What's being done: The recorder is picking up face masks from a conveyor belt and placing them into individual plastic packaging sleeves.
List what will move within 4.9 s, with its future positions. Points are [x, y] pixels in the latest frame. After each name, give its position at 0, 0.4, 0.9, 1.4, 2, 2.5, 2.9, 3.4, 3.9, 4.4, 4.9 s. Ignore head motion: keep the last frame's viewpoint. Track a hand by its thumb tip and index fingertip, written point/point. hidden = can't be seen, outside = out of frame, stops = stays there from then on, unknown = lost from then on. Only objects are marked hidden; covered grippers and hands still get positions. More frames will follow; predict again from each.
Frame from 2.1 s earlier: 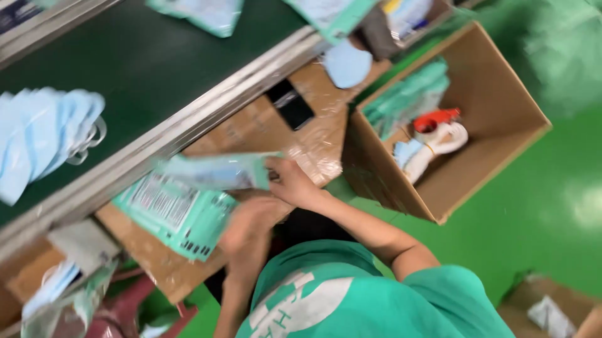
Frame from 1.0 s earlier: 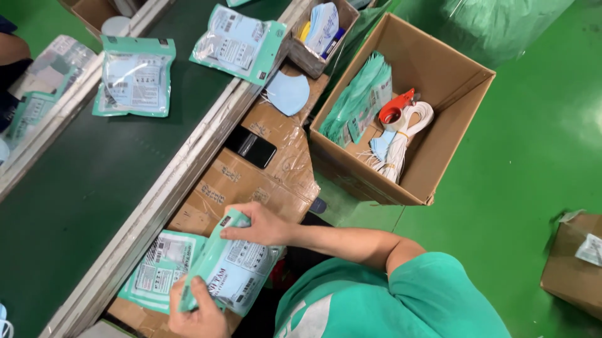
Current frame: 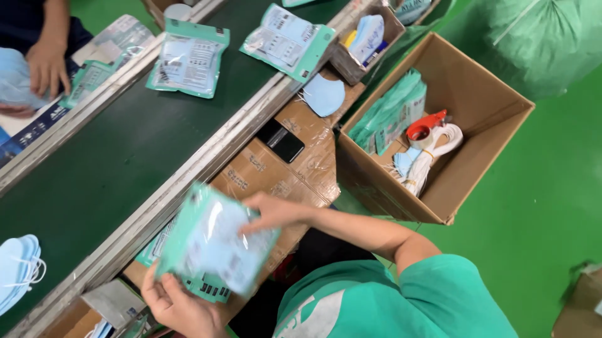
green pouch of masks: [218, 239] [204, 81] stops
green pouch of masks: [289, 42] [289, 42] [275, 51] [287, 15] stops
stack of empty green pouches: [183, 272] [192, 251] [168, 252] [184, 257] [185, 251] [183, 256] [165, 265] stops
bunch of blue face masks: [17, 272] [17, 272] [17, 272] [17, 272] [17, 272] [17, 272] outside [223, 232] [240, 215] [245, 215] [233, 214]
left hand: [171, 274]/[161, 264] [205, 270]/[189, 259] [194, 264]/[173, 254] [165, 274]/[148, 270] [170, 266]/[158, 264] [159, 272]/[121, 277] [74, 208]/[16, 197] [235, 223]/[237, 207] [266, 222]/[220, 200] [263, 217]/[234, 199] [189, 266]/[184, 260]
right hand: [240, 233]/[229, 219] [275, 98]/[285, 73] [252, 65]/[257, 56] [204, 234]/[201, 219] [200, 240]/[195, 215] [207, 231]/[202, 211] [218, 218]/[210, 211] [250, 214]/[233, 195] [261, 218]/[253, 171] [263, 218]/[250, 197] [254, 192]/[248, 182]

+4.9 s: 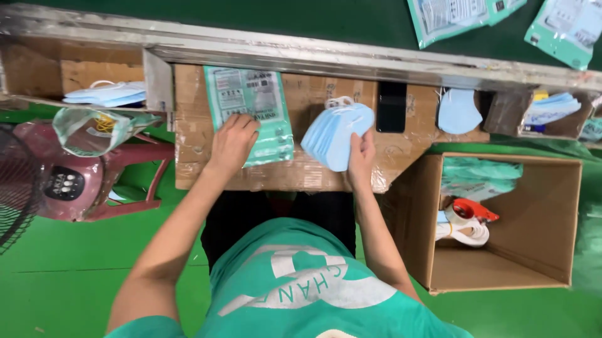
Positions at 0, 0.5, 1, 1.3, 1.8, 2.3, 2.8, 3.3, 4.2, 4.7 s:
bunch of blue face masks: [336, 135] [281, 139] [295, 148] [324, 139] [329, 128] [381, 131] hidden hidden hidden hidden
green pouch with clear window: [247, 105] [240, 101] [260, 101] [281, 97] [251, 92] [273, 114] [282, 155] [276, 159] [273, 166] [309, 102]
left hand: [257, 133]/[259, 125] [259, 129]/[262, 121] [271, 132]/[270, 128] [271, 145]/[244, 121] [272, 132]/[265, 118] [311, 184]/[315, 175] [276, 150]/[276, 135] [263, 143]/[265, 134] [288, 162]/[288, 159] unknown
right hand: [353, 134]/[354, 120] [291, 129]/[298, 110] [296, 137]/[304, 129] [315, 130]/[320, 123] [304, 146]/[300, 135] [325, 146]/[326, 125] [356, 142]/[370, 127] [329, 147]/[329, 144] [323, 181]/[325, 170] [378, 147]/[381, 139]

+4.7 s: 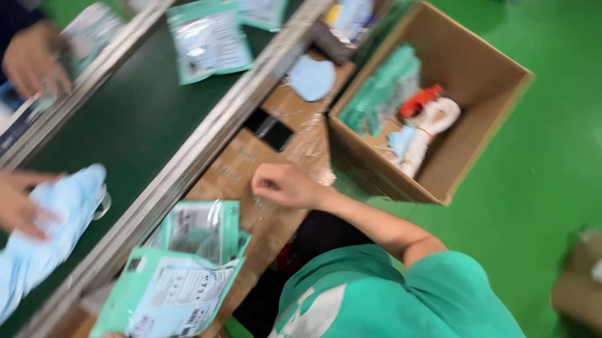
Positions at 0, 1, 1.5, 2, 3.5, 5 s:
green pouch with clear window: [222, 204] [183, 69] stops
bunch of blue face masks: hidden outside outside outside outside [235, 206]
right hand: [253, 200]/[251, 193] [239, 174]/[228, 176] [240, 177]/[226, 178] [240, 179]/[227, 180] [211, 189]/[204, 187] [256, 205]/[253, 149]

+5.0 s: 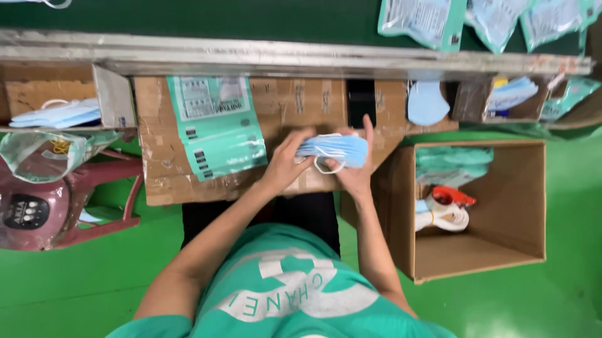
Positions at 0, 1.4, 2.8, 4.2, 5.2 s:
bunch of blue face masks: [334, 150] [254, 140] [269, 121] hidden hidden
green pouch with clear window: [213, 108] [197, 107] [273, 104] [307, 183] [328, 203]
left hand: [315, 161]/[311, 131] [222, 123]/[224, 116] [274, 152]/[267, 139] [257, 163]/[257, 157] [269, 171]/[271, 167]
right hand: [323, 160]/[364, 118] [273, 131]/[273, 117] [290, 151]/[284, 141] [296, 149]/[295, 147] [295, 187]/[296, 175]

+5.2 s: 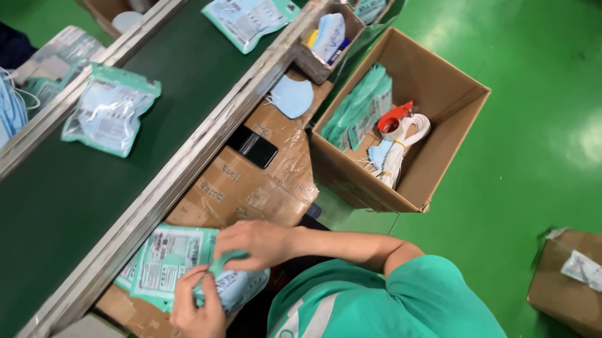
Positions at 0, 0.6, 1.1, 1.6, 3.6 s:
stack of empty green pouches: [167, 263] [167, 263] [167, 263] [168, 254] [188, 233]
green pouch with clear window: [233, 280] [178, 261] [216, 162] [240, 16] [240, 16]
left hand: [208, 274]/[205, 271] [184, 263]/[177, 258] [168, 261]/[144, 251] [151, 277]/[129, 281] [164, 243]/[139, 246]
right hand: [228, 270]/[220, 262] [273, 197]/[269, 185] [237, 154]/[236, 149] [197, 211]/[192, 204] [181, 219]/[182, 190]

